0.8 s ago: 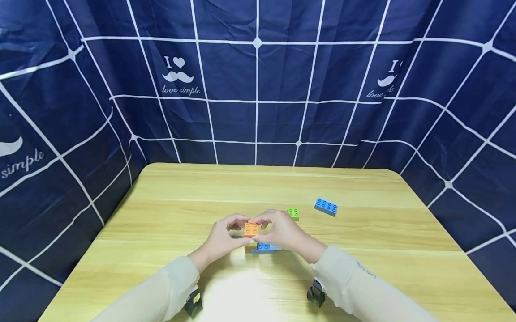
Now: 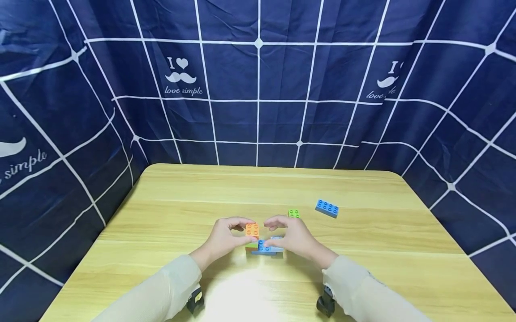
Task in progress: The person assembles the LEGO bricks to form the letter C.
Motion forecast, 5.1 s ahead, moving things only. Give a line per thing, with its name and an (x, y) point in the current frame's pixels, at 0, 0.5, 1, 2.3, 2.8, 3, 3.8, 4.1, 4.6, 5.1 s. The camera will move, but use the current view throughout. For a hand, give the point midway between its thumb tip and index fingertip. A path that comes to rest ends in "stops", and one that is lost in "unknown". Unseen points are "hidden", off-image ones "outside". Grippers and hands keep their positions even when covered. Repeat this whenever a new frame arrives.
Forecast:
long blue brick: (327, 208) (327, 208) (328, 207) (324, 209) (304, 204) (293, 208) (269, 224) stops
right hand: (272, 234) (312, 208) (331, 204) (332, 209) (311, 205) (299, 210) (274, 228) stops

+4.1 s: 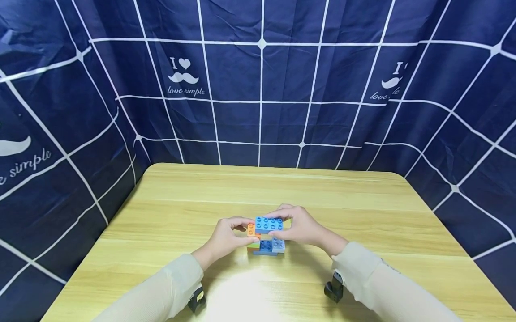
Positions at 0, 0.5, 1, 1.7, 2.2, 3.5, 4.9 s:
right hand: (273, 228) (272, 230) (273, 231) (274, 232) (274, 233) (309, 212) (298, 228)

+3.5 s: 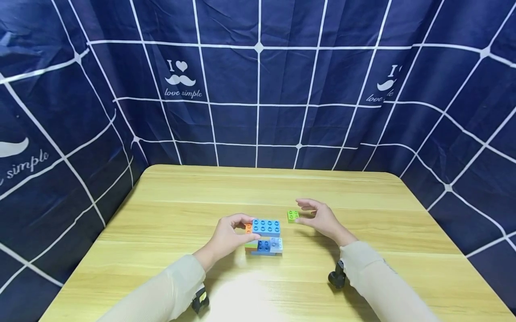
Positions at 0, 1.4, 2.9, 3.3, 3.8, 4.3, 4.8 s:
lime green square brick: (293, 216) (286, 224) (282, 233) stops
right hand: (304, 211) (292, 227) (287, 237) stops

